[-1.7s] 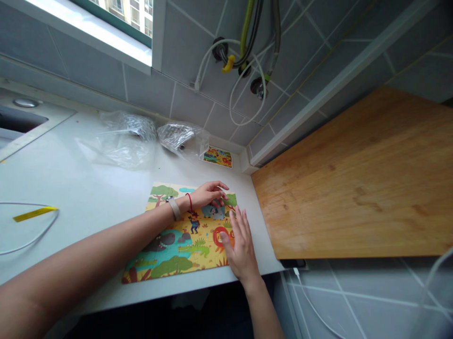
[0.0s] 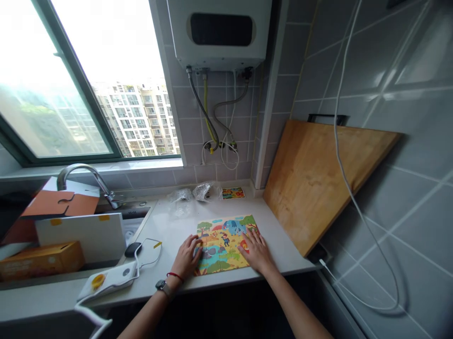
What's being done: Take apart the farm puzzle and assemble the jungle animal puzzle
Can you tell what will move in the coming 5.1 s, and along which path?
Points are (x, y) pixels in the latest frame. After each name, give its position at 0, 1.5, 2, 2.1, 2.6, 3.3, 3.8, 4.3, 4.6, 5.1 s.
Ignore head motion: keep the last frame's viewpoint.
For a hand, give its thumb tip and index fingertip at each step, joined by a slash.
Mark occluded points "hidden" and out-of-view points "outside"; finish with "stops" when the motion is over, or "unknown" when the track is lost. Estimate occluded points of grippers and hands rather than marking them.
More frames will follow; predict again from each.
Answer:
clear plastic bag: (206, 192) hidden hidden hidden (223, 199) (225, 196) (208, 182) (214, 188) stops
bunch of loose puzzle pieces: (202, 192) hidden hidden hidden (218, 194) (236, 209) (248, 203) (243, 205) (251, 201) (252, 203)
left hand: (200, 247)/(202, 242) (201, 250)/(205, 244) (200, 251)/(204, 244) (200, 251)/(204, 244) (197, 238)/(199, 231) (217, 196)/(213, 200) (204, 193)/(203, 191) (218, 197)/(210, 191) (232, 214)/(233, 209) (222, 216)/(225, 217)

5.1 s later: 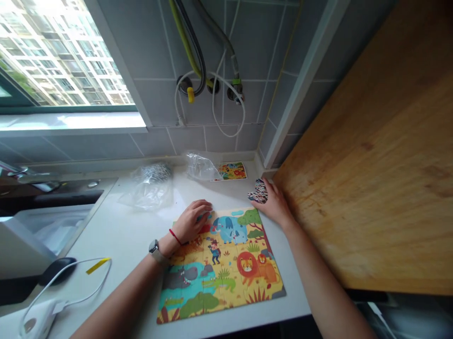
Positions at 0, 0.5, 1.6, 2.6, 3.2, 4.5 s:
left hand: (210, 213)/(215, 213) (207, 215)/(213, 215) (206, 215)/(211, 215) (206, 215)/(212, 215) (210, 211)/(215, 209) (259, 172)/(257, 178)
right hand: (252, 201)/(262, 177) (250, 200)/(262, 176) (262, 187)/(270, 177) (268, 180)/(277, 178) (265, 181)/(267, 184) (273, 184)/(269, 177)

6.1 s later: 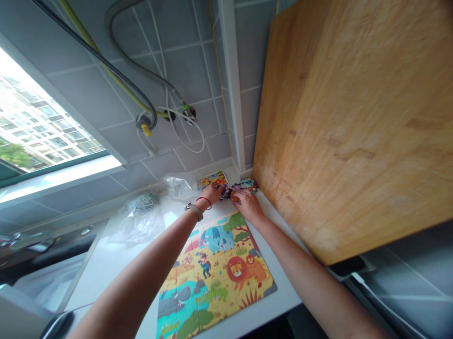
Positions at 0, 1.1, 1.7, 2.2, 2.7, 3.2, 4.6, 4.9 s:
bunch of loose puzzle pieces: (238, 188) (235, 190) (228, 194) (226, 195) (221, 195) (221, 195) (232, 193) (235, 193)
blue patterned puzzle piece: hidden hidden hidden (233, 196) (219, 236) (222, 237) (229, 228) (228, 227)
pink and teal puzzle piece: hidden hidden hidden hidden (217, 228) (232, 205) hidden hidden
left hand: (224, 185)/(220, 187) (162, 295)/(170, 285) (152, 299)/(160, 290) (186, 235)/(194, 233) (208, 241)/(210, 227) (214, 249)/(215, 239) (219, 234)/(223, 228) (216, 233)/(221, 230)
right hand: (233, 201)/(230, 197) (229, 198)/(226, 194) (223, 202)/(224, 195) (230, 197)/(235, 191) (216, 230)/(213, 224) (233, 198)/(235, 198) (243, 194)/(241, 187) (250, 188)/(249, 177)

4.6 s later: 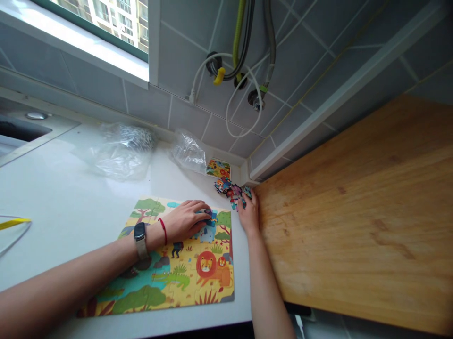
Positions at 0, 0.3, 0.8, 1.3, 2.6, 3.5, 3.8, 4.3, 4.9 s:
dark blue puzzle piece: hidden hidden hidden hidden hidden hidden (213, 181) (204, 180) (206, 184)
left hand: (206, 222)/(211, 219) (205, 220)/(210, 220) (204, 220)/(209, 220) (205, 219)/(210, 219) (205, 218)/(210, 218) (221, 193)/(228, 185) (216, 188)/(218, 178) (206, 185)/(208, 177) (209, 190)/(215, 183)
right hand: (240, 198)/(241, 191) (252, 198)/(255, 188) (246, 198)/(244, 190) (233, 196)/(234, 189) (249, 190)/(255, 184) (246, 200)/(244, 187) (247, 200)/(242, 189) (246, 197)/(240, 189) (248, 196)/(244, 189)

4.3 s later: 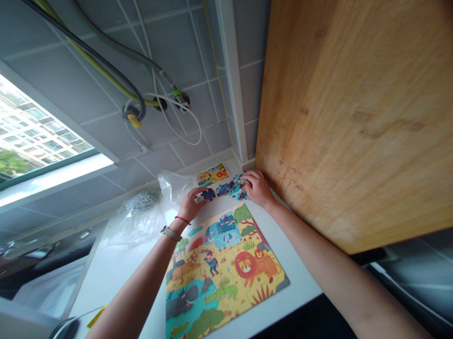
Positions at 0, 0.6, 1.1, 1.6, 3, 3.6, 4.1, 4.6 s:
dark blue puzzle piece: (207, 194) (212, 196) (210, 197) (209, 199) (198, 206) stops
navy and purple puzzle piece: (200, 197) hidden hidden hidden (173, 269) (169, 269) stops
left hand: (209, 198)/(207, 190) (215, 199)/(217, 190) (210, 200)/(217, 193) (212, 198)/(212, 197) (182, 235)/(186, 237) (175, 239)/(180, 241) (168, 238)/(176, 240) (167, 237)/(175, 240)
right hand: (248, 182)/(237, 179) (249, 180)/(240, 177) (248, 179)/(241, 176) (247, 180)/(241, 177) (245, 182)/(244, 175) (236, 196)/(233, 184) (243, 179)/(240, 172) (239, 192)/(236, 189)

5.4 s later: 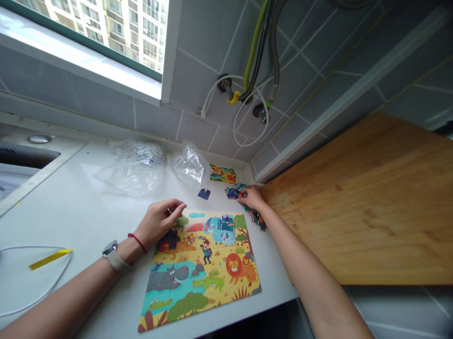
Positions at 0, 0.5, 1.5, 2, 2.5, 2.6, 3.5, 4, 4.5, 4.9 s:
red and navy puzzle piece: (243, 195) (249, 196) (170, 261) (163, 256) (162, 256) stops
left hand: (186, 206)/(185, 212) (179, 220)/(179, 223) (164, 235)/(171, 228) (165, 237)/(169, 230) (164, 231)/(169, 228) (163, 229)/(168, 228) (155, 243)/(164, 232) (151, 217)/(160, 220) (155, 220)/(160, 220) (162, 212)/(167, 204)
right hand: (238, 200)/(240, 194) (246, 201)/(248, 195) (178, 261)/(176, 244) (170, 269)/(165, 251) (168, 272)/(160, 255) (166, 272)/(157, 255) (170, 271)/(157, 252) (170, 270)/(158, 253) (170, 270)/(160, 252) (170, 268)/(168, 240)

